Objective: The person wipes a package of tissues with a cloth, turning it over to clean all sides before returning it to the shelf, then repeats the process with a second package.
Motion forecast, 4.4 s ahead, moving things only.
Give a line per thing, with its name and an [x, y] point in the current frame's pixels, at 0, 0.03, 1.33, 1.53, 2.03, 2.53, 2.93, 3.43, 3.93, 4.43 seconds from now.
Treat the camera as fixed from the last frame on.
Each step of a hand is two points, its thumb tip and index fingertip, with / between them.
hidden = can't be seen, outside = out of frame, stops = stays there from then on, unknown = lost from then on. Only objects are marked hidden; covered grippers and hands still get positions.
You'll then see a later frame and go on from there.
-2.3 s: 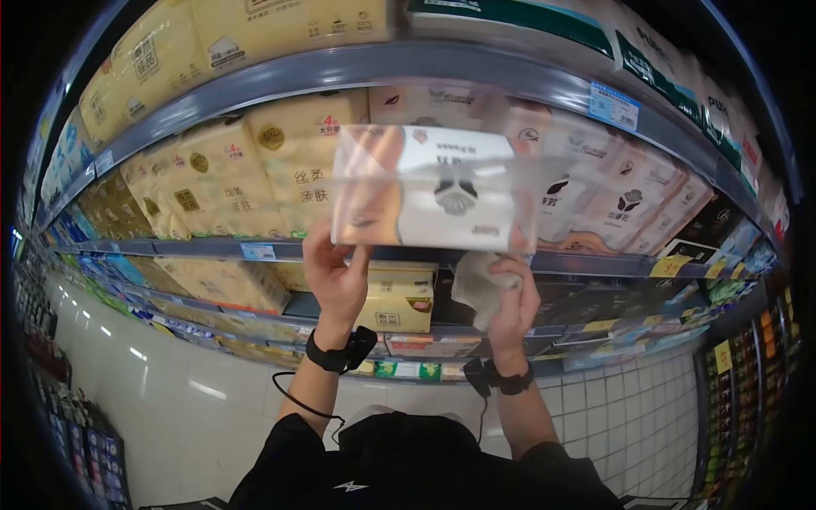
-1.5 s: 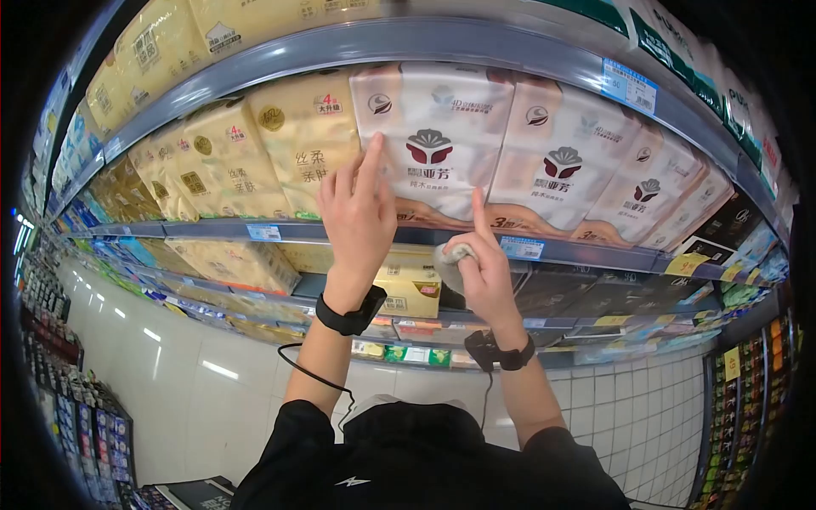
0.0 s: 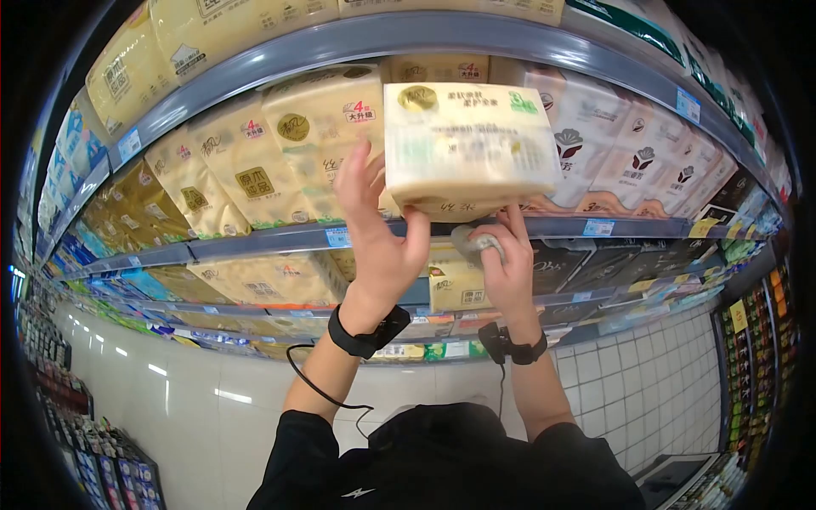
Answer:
yellow tissue pack: [468, 150] [468, 154] [404, 333] [387, 333] [381, 335] [388, 335] [393, 341] [417, 338] [428, 337] [422, 349]
gray cleaning cloth: [476, 242] [475, 243] [473, 357] [496, 329] [457, 342] [449, 343] [451, 334] [470, 320] [470, 317] [458, 310]
left hand: [417, 202]/[402, 151] [410, 206]/[393, 158] [396, 373]/[399, 340] [370, 368]/[385, 337] [343, 360]/[377, 329] [354, 369]/[381, 338] [365, 371]/[390, 344] [394, 368]/[407, 339] [420, 376]/[419, 338] [402, 369]/[414, 342]
right hand: [491, 244]/[478, 233] [491, 244]/[478, 234] [485, 337]/[467, 324] [512, 323]/[502, 305] [454, 382]/[433, 373] [452, 376]/[435, 345] [456, 367]/[442, 339] [466, 361]/[454, 324] [466, 352]/[454, 316] [450, 353]/[435, 322]

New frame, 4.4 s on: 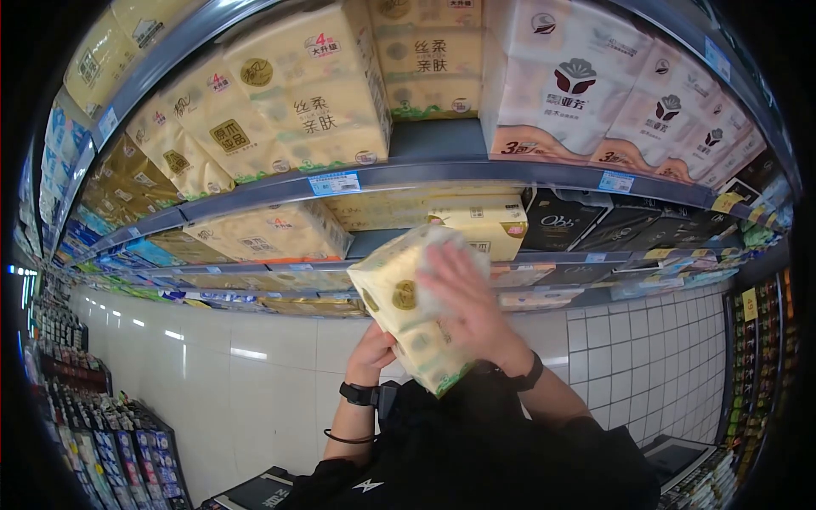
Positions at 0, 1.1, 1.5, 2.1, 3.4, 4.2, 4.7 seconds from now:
yellow tissue pack: [414, 306] [389, 288] [385, 288] [375, 282] [403, 298] [368, 283] [389, 303]
gray cleaning cloth: [449, 265] [459, 297] [441, 304] [417, 334] [428, 310] [441, 302] [455, 293]
left hand: [392, 328]/[408, 297] [367, 321]/[386, 289] [384, 326]/[391, 299] [363, 320]/[371, 295] [397, 338]/[400, 299] [327, 308]/[350, 286] [346, 316]/[376, 294]
right hand: [439, 313]/[420, 277] [474, 332]/[452, 300] [452, 343]/[424, 311] [435, 359]/[392, 342] [435, 344]/[410, 307] [453, 342]/[430, 309] [464, 317]/[449, 281]

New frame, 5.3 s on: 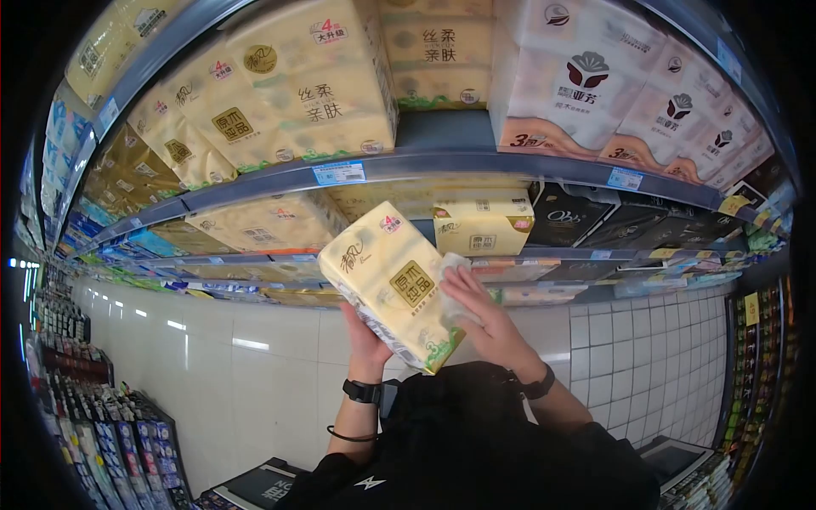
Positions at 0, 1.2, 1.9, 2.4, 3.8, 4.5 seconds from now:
yellow tissue pack: [398, 283] [393, 284] [448, 281] [431, 268] [432, 289] [443, 284]
gray cleaning cloth: [454, 287] [406, 287] [460, 271] [448, 300] [511, 306] [491, 304]
left hand: [341, 299]/[381, 273] [360, 294]/[386, 284] [421, 288]/[434, 275] [392, 274]/[418, 268] [398, 307]/[427, 279] [429, 324]/[431, 286]
right hand: [455, 326]/[437, 292] [396, 324]/[378, 286] [448, 306]/[429, 272] [450, 330]/[418, 306] [514, 343]/[499, 308] [483, 344]/[465, 304]

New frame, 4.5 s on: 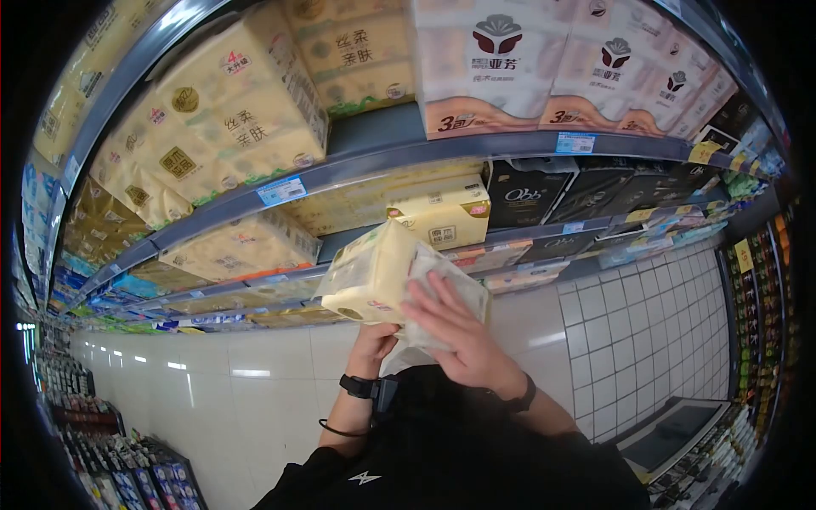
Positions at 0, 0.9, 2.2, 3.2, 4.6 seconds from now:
gray cleaning cloth: [440, 296] [442, 289] [472, 278] [450, 287] [476, 267]
left hand: [392, 325]/[392, 287] [396, 332]/[398, 292] [392, 322]/[400, 295] [371, 303]/[395, 282] [391, 311]/[389, 272]
right hand: [441, 338]/[409, 300] [446, 326]/[432, 281] [475, 295]/[465, 265] [441, 330]/[412, 301] [473, 266]/[465, 253]

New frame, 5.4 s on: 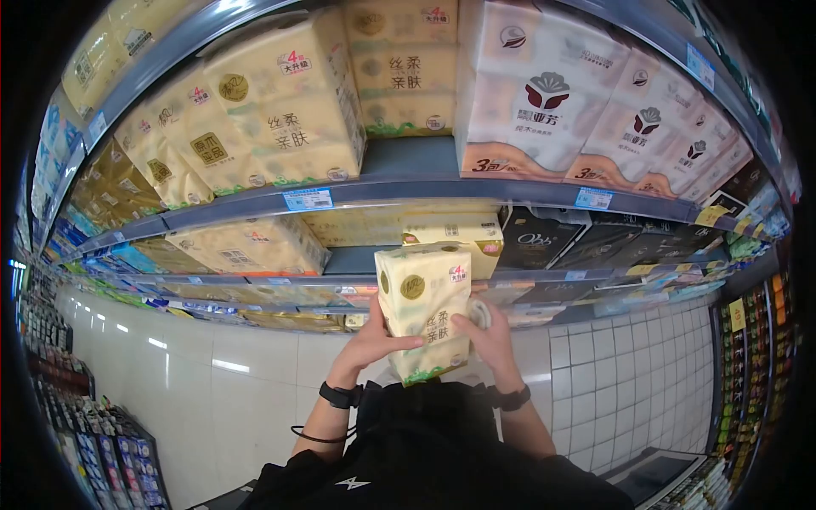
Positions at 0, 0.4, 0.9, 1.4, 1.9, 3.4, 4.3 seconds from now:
yellow tissue pack: [425, 311] [416, 312] [425, 270] [410, 220] [400, 96] stops
yellow tissue pack: [286, 110] [286, 110] [286, 110] [286, 110] [286, 110] [286, 110] [321, 96]
gray cleaning cloth: [478, 312] hidden hidden hidden [457, 223] [314, 205] [299, 206]
left hand: [421, 338]/[395, 286] [397, 338]/[373, 277] [379, 285]/[348, 230] [340, 204]/[328, 153] [342, 169]/[306, 147] [256, 163]/[231, 135] [263, 186]/[233, 143]
right hand: [456, 316]/[464, 296] [471, 323]/[471, 298] [488, 290]/[484, 245] [489, 255]/[480, 207] [471, 202]/[474, 156] [326, 194]/[317, 172] [311, 200]/[296, 176]

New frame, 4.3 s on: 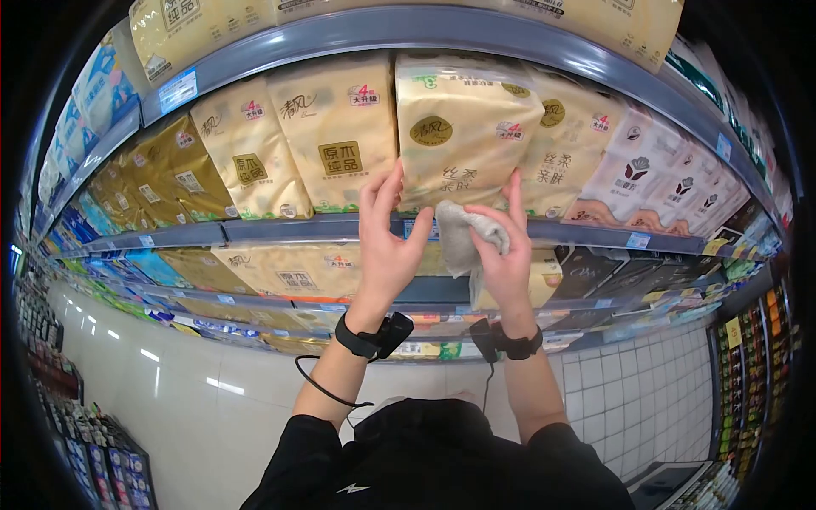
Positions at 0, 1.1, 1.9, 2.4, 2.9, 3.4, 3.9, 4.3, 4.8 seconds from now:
yellow tissue pack: [464, 134] [431, 242] [390, 318] [405, 327] [419, 321] [410, 324] [418, 324] stops
gray cleaning cloth: [465, 237] [495, 318] [490, 312] [475, 319] [476, 330] [469, 331] [426, 362] [432, 347] [416, 345]
left hand: [427, 212]/[402, 162] [403, 300]/[409, 247] [362, 353]/[389, 318] [383, 361]/[404, 334] [394, 356]/[413, 327] [384, 361]/[405, 329] [397, 366]/[405, 334] [401, 368]/[410, 334] [405, 369]/[411, 335]
right hand: [475, 233]/[469, 209] [514, 314]/[505, 286] [497, 336]/[494, 310] [484, 348]/[467, 324] [478, 358]/[455, 333] [458, 369]/[432, 341] [430, 389]/[395, 370] [422, 376]/[401, 349] [416, 367]/[397, 340]

